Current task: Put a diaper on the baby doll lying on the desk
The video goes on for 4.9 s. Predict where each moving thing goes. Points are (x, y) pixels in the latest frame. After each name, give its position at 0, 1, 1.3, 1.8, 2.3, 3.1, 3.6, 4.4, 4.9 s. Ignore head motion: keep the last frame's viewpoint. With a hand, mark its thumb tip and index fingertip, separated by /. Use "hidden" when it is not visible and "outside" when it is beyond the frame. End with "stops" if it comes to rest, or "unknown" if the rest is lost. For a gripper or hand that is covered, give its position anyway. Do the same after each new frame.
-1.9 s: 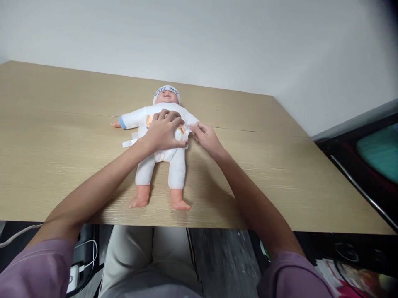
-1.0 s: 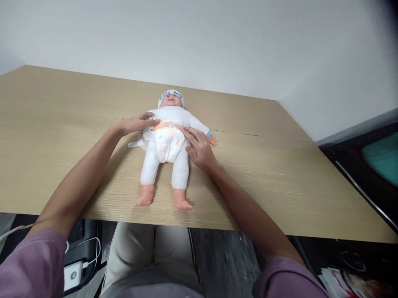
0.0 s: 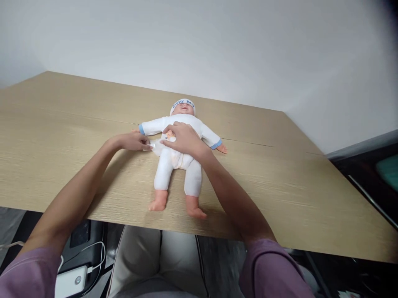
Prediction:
left hand: (154, 149)/(144, 148) (172, 131)/(164, 136) (168, 134)/(164, 131) (179, 169)/(166, 165) (179, 167)/(169, 166) (178, 165)/(167, 156) (179, 166)/(172, 165) (180, 160)/(177, 158) (180, 158)/(178, 160)
right hand: (161, 141)/(164, 136) (176, 130)/(171, 122) (190, 133)/(182, 124) (185, 169)/(189, 170) (184, 167)/(187, 170) (186, 166)/(194, 161) (188, 165)/(192, 164) (187, 163)/(187, 166) (187, 161)/(185, 163)

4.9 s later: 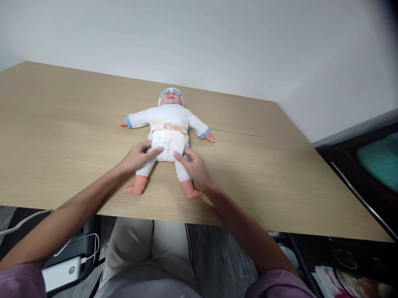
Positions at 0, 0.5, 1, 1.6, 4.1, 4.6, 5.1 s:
baby doll in white outfit: (169, 134) (169, 134) (169, 134) (168, 135) outside stops
white diaper with orange print: (169, 142) (167, 142) (168, 142) (168, 142) outside outside outside
left hand: (165, 149)/(164, 152) (161, 147)/(161, 143) (146, 142)/(146, 138) (151, 123)/(144, 118) unknown
right hand: (173, 152)/(172, 154) (174, 152)/(179, 159) (188, 149)/(188, 147) (191, 128)/(193, 126) (157, 277)/(160, 280) (159, 273)/(161, 279) (174, 272)/(171, 268)

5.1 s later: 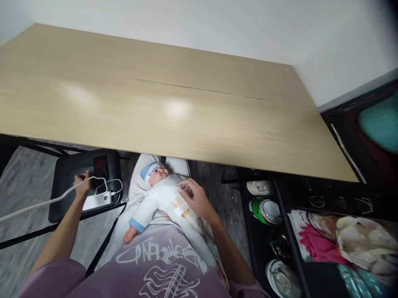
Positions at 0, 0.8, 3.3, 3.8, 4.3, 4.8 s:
baby doll in white outfit: (173, 203) (178, 204) (175, 198) (173, 207) (170, 211) (166, 211)
white diaper with orange print: (188, 217) (195, 216) hidden hidden (176, 163) (176, 163)
right hand: (180, 189)/(178, 188) (196, 190)/(192, 190) unknown

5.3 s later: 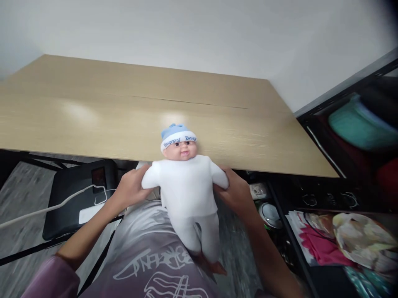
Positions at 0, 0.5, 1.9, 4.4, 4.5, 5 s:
baby doll in white outfit: (188, 195) (175, 154) (171, 101) (169, 95) stops
white diaper with orange print: hidden hidden hidden (168, 177) (168, 175) (167, 159)
left hand: (154, 183)/(154, 173) (149, 141)/(144, 133) (141, 97)/(136, 90) unknown
right hand: (213, 182)/(212, 169) (201, 146)/(204, 137) (195, 101)/(198, 92) (158, 159)/(161, 143) stops

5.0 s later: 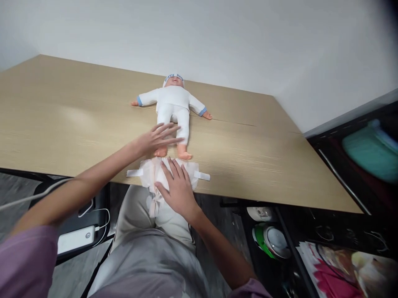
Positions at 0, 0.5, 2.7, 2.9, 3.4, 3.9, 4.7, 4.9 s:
baby doll in white outfit: (173, 108) (174, 107) (173, 106) (172, 107) (171, 123) stops
white diaper with orange print: (167, 182) (167, 180) (171, 133) (171, 133) (171, 133) (171, 133) (175, 112) (175, 115)
left hand: (165, 151)/(181, 139) (179, 149)/(184, 149) (162, 134)/(167, 125) (146, 140)/(161, 135) (149, 138)/(162, 138) (158, 141)/(161, 139) (167, 96)/(163, 96) (167, 100)/(163, 101)
right hand: (156, 183)/(161, 163) (156, 182)/(161, 163) (193, 135)/(183, 132) (194, 141)/(183, 140) (194, 137)/(185, 139) (185, 144)/(178, 141) (187, 97)/(188, 105) (182, 99)/(187, 109)

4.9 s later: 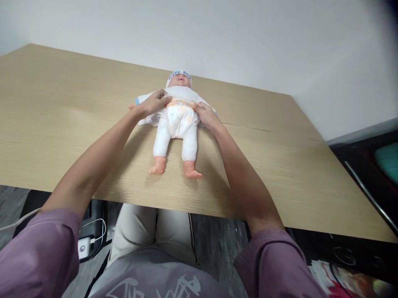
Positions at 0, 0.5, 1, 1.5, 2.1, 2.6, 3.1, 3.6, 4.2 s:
white diaper with orange print: (180, 118) (177, 131) (179, 134) (178, 134) (175, 135) (175, 131) (174, 132) (173, 133) (172, 135)
left hand: (172, 99)/(167, 101) (168, 105)/(164, 108) (203, 131)/(198, 121) (197, 136)/(198, 120) (198, 136)/(197, 119) (175, 114)/(168, 108) (163, 115)/(158, 117) (147, 132)/(138, 131) (160, 110)/(150, 120)
right hand: (189, 99)/(194, 110) (196, 114)/(199, 122) (202, 137)/(206, 139) (208, 132)/(212, 141) (193, 125)/(195, 125) (196, 133)/(187, 123) (196, 132)/(188, 122) (186, 121)/(180, 118) (159, 123)/(155, 114)

